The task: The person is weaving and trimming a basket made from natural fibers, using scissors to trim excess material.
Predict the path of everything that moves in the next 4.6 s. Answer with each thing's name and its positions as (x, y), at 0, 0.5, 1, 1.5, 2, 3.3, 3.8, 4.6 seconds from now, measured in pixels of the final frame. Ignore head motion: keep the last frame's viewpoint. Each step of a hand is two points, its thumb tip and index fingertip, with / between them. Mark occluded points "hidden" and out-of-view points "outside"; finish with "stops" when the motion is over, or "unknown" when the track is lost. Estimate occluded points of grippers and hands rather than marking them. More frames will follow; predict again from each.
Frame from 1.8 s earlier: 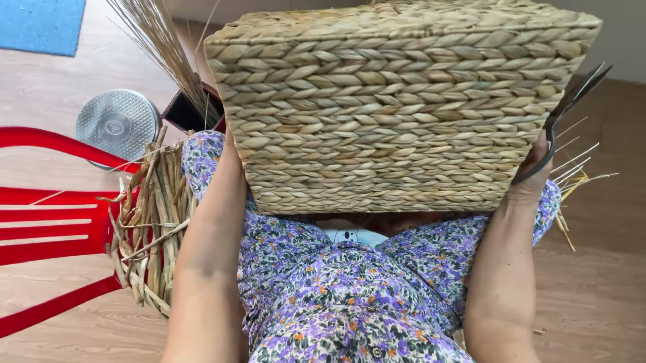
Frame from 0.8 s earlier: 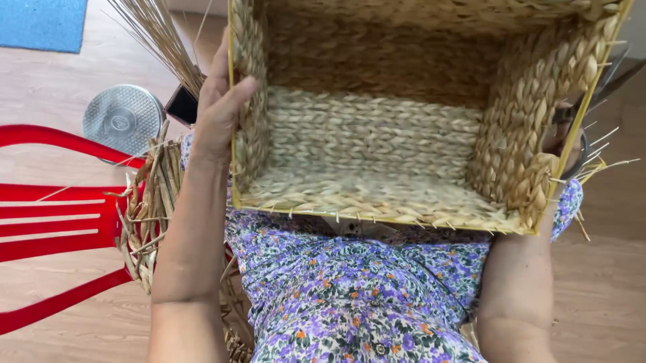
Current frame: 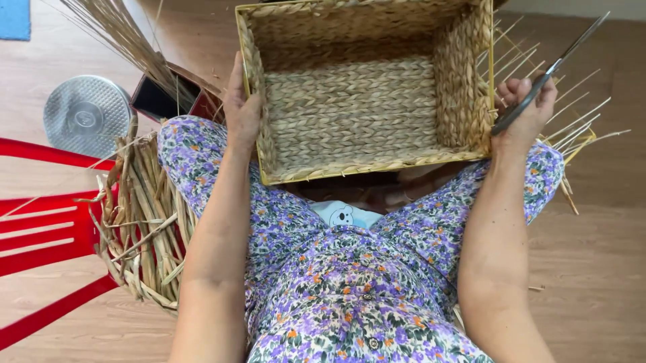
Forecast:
woven basket with yellow rim: (363, 91) (365, 101) (381, 107) (390, 96) (392, 106) (406, 110) (398, 165) (376, 134)
black scissors: (543, 81) (530, 93) (574, 95) (568, 56) outside (482, 161) (550, 97) (478, 103)
left hand: (260, 97)/(240, 52) (255, 110)/(237, 61) (254, 124)/(230, 75) (256, 181)/(220, 145) (279, 199)/(230, 164) (255, 138)/(259, 112) (236, 255)/(230, 204) (256, 189)/(254, 156)
right hand: (527, 79)/(540, 74) (509, 99)/(525, 82) (558, 89)/(578, 69) unknown

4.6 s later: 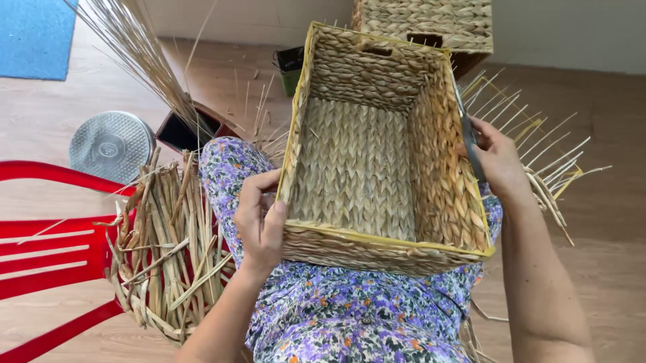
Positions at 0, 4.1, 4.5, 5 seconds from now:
woven basket with yellow rim: (378, 156) (301, 139) (342, 271) (342, 271)
black scissors: (466, 131) hidden (480, 156) (480, 156)
bundle of dried stalks: hidden outside outside (498, 330)
left hand: (277, 200)/(276, 172) (155, 233)/(154, 193) outside outside/(472, 309)
right hand: (458, 149)/(465, 122) (641, 234)/(636, 223) outside (535, 343)/(493, 291)

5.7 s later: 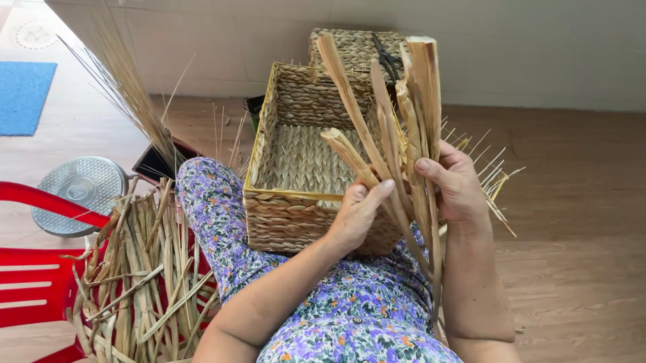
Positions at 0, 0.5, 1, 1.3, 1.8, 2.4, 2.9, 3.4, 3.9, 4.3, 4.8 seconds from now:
bundle of dried stalks: (399, 166) (397, 174) (391, 175) (374, 173) (300, 104) (247, 72) (288, 70) (327, 69) (368, 68) (364, 177) (370, 175)
thick dried stalk: hidden hidden hidden (465, 148) (546, 219) (519, 228) (511, 228) (503, 230) (496, 235) (500, 232) (468, 209)
left hand: (390, 183)/(398, 174) (410, 201)/(408, 188) (412, 203)/(408, 198) (401, 186)/(404, 181) (304, 88)/(304, 67) (209, 35)/(219, 35) unknown
right hand: (421, 160)/(413, 141) (417, 170)/(411, 157) (413, 176)/(403, 167) (452, 165)/(436, 161) (540, 206)/(526, 203) (515, 211)/(505, 209) (503, 213)/(494, 211) (495, 219)/(487, 215) (488, 228)/(479, 225) (492, 223)/(478, 220) (468, 224)/(469, 211)

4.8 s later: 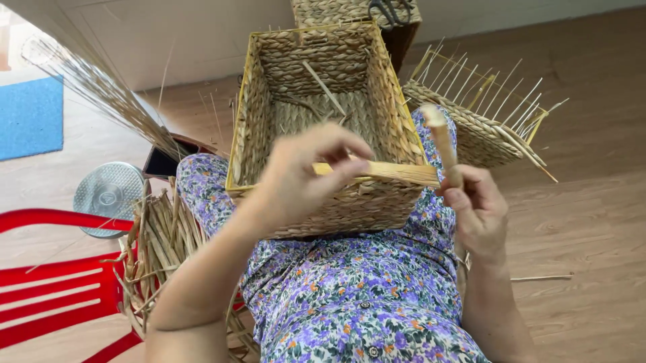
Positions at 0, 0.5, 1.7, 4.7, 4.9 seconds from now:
thick dried stalk: (451, 171) (422, 196) (440, 189) (586, 111) (528, 161)
left hand: (368, 177)/(368, 153) (414, 196)/(406, 185) (435, 205)/(416, 189) (570, 137)/(565, 118) (490, 172)/(498, 126)
right hand: (453, 188)/(454, 173) (436, 205)/(452, 185) (442, 179)/(444, 177) outside/(635, 124) (542, 167)/(531, 142)

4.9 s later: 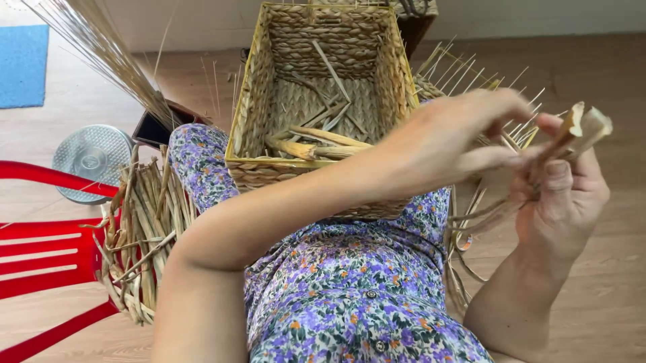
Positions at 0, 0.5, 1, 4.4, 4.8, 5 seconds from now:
thick dried stalk: (555, 156) (519, 182) (449, 158) hidden hidden (584, 240)
flat-ended dried stalk: hidden (429, 147) (424, 131) hidden hidden hidden
ragged-ended dried stalk: hidden hidden hidden (350, 186) (345, 136) (399, 130)
left hand: (522, 162)/(534, 117) (409, 156)/(411, 134) (401, 144)/(399, 131) (353, 166)/(371, 160) (352, 151)/(357, 148) (383, 145)/(386, 127)
right hand: (565, 164)/(554, 140) (491, 184)/(496, 172) (415, 142)/(424, 136) unknown

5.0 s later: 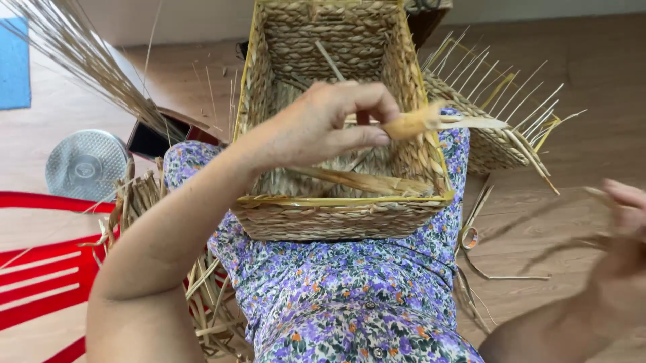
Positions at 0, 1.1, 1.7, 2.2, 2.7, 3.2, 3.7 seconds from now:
thick dried stalk: (601, 240) (576, 136) (589, 153) (597, 162) (548, 138) (559, 132) (537, 131)
flat-ended dried stalk: hidden (606, 98) (601, 133) (599, 151) (577, 99) (589, 96) (561, 87)
ragged-ended dried stalk: (404, 125) (527, 91) (520, 76) (546, 115) (532, 102) (523, 101) (513, 102)
left hand: (386, 142)/(389, 120) (501, 109)/(493, 92) (394, 82)/(408, 76) (399, 81)/(405, 57) (498, 122)/(498, 108) (482, 120)/(483, 112) (481, 123)/(483, 109)
right hand: (633, 211)/(625, 200) (516, 105)/(537, 95) unknown

